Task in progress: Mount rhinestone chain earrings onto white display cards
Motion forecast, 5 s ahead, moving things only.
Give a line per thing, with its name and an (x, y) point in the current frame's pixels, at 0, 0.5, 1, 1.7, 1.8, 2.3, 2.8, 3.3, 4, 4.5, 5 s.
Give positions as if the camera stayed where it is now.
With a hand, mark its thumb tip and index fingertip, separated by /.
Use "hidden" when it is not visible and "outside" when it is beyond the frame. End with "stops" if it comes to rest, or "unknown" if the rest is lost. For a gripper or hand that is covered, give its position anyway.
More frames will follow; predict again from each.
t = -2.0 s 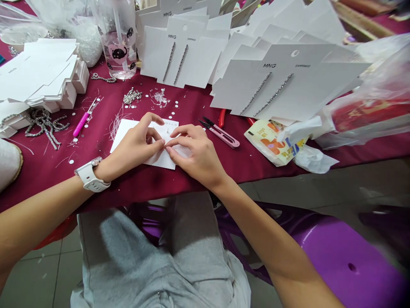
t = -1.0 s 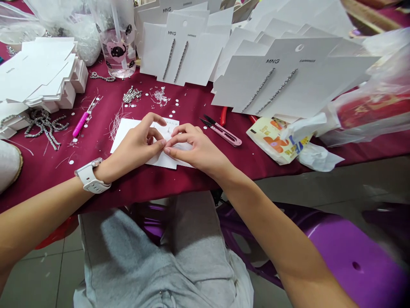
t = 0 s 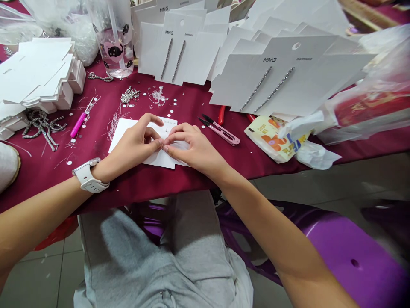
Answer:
left hand: (165, 143)/(164, 128) (165, 143)/(164, 128) (164, 142)/(164, 127) (160, 143)/(162, 127) (159, 144)/(162, 127) (156, 144)/(160, 125) (158, 142)/(159, 123) (158, 140)/(171, 130) (154, 147)/(157, 154) (158, 144)/(151, 154) (156, 145)/(148, 153)
right hand: (163, 148)/(162, 150) (160, 149)/(162, 149) (158, 149)/(163, 149) (164, 145)/(156, 146) (163, 145)/(154, 147) (164, 146)/(160, 147) (171, 144)/(172, 146) (178, 150)/(179, 154) (165, 148)/(166, 148) (165, 147)/(165, 150) (167, 151)/(166, 155)

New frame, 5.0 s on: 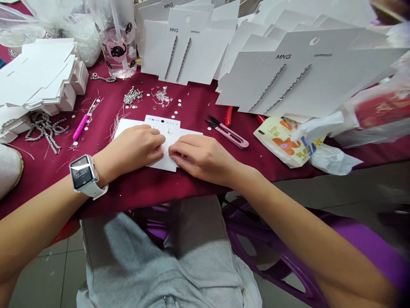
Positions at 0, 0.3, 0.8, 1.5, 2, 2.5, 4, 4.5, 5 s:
white display card with rhinestone earrings: (161, 144) (160, 143) (157, 143) (161, 142) (174, 140) stops
left hand: (159, 148)/(151, 156) (157, 146)/(148, 155) (162, 144)/(155, 150) (114, 125)/(108, 127) (111, 120)/(106, 124) (105, 119)/(104, 122) (105, 106)/(109, 98) stops
right hand: (171, 155)/(170, 158) (173, 158)/(170, 161) (174, 149)/(173, 152) (182, 133)/(175, 132) (202, 121)/(191, 126) (212, 115)/(198, 124) stops

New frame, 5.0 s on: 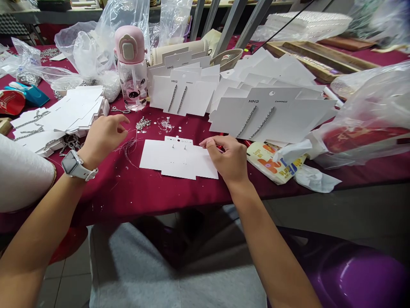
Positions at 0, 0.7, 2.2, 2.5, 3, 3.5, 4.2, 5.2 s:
white display card with rhinestone earrings: (179, 158) (177, 157) hidden (162, 147) (167, 157) (173, 160) (176, 166) (178, 168)
left hand: (127, 131)/(130, 126) (181, 160)/(182, 150) unknown
right hand: (209, 140)/(199, 148) (176, 169)/(177, 151) (260, 147)/(253, 146) (222, 174)/(222, 166) (191, 183)/(186, 183) (203, 180)/(198, 181) (201, 166)/(196, 172) (201, 167)/(192, 170)

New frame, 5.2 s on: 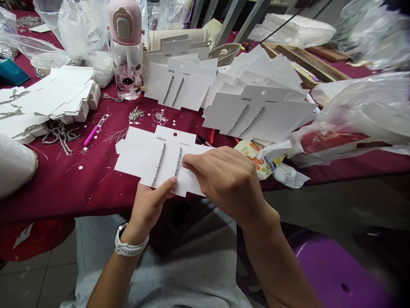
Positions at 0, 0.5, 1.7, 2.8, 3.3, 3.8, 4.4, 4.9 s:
left hand: (178, 175)/(172, 160) (179, 175)/(173, 160) (178, 175)/(170, 157) (177, 172)/(170, 154) (175, 172)/(165, 150) (175, 172)/(168, 152) (173, 171)/(166, 154) (173, 171)/(167, 156)
right hand: (193, 160)/(185, 163) (193, 161)/(184, 163) (186, 167)/(178, 171) (176, 160)/(172, 164) (171, 157)/(167, 162) (169, 157)/(166, 161) (174, 157)/(173, 161) (180, 158)/(177, 164)

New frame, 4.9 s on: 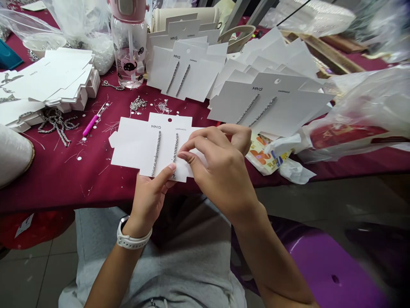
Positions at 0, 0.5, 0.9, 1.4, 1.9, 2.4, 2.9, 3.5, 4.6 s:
left hand: (177, 163)/(170, 147) (176, 162)/(173, 148) (176, 163)/(173, 148) (177, 163)/(172, 147) (176, 163)/(168, 145) (176, 163)/(167, 144) (175, 163)/(162, 139) (176, 163)/(162, 140) (177, 164)/(165, 142)
right hand: (184, 149)/(180, 156) (181, 145)/(177, 154) (178, 146)/(178, 155) (178, 145)/(178, 153) (174, 148)/(177, 153) (173, 151)/(174, 155) (172, 152)/(171, 155) (176, 153)/(174, 156) (181, 156)/(177, 160)

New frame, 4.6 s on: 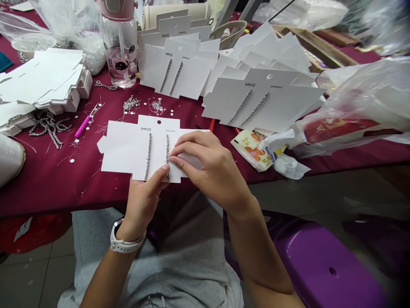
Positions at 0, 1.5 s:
white display card with rhinestone earrings: (158, 149) (151, 203)
left hand: (169, 163)/(157, 142) (162, 212)/(148, 193)
right hand: (172, 155)/(169, 160) (169, 210)/(166, 209)

